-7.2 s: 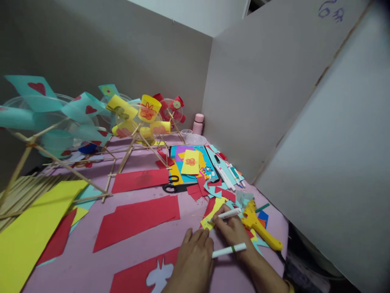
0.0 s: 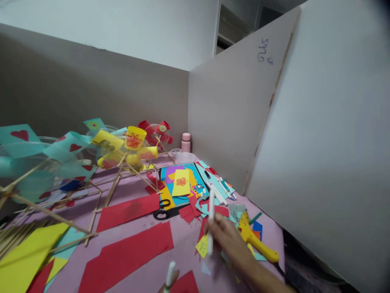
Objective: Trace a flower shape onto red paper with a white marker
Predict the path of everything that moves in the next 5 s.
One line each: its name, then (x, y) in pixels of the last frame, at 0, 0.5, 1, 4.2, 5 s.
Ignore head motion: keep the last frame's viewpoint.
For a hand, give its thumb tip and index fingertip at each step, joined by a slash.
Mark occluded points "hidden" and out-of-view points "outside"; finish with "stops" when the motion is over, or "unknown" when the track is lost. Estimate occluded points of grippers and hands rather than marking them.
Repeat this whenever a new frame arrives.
white marker with green band: hidden hidden outside (228, 257) (246, 247)
right hand: (205, 219)/(206, 233) (200, 209)/(198, 213) outside (211, 252)/(213, 264) (227, 239)/(228, 245)

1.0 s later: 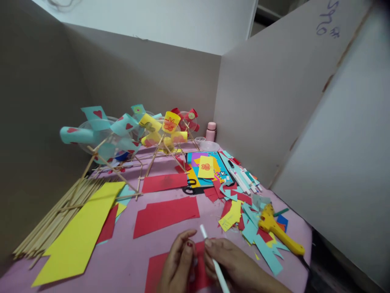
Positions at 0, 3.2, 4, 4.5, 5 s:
white marker with green band: (214, 260) (248, 231) (269, 227) (251, 223) (266, 230)
right hand: (205, 240)/(213, 272) (232, 224)/(233, 233) (248, 217)/(249, 222) (239, 219)/(241, 223) (247, 216)/(246, 221)

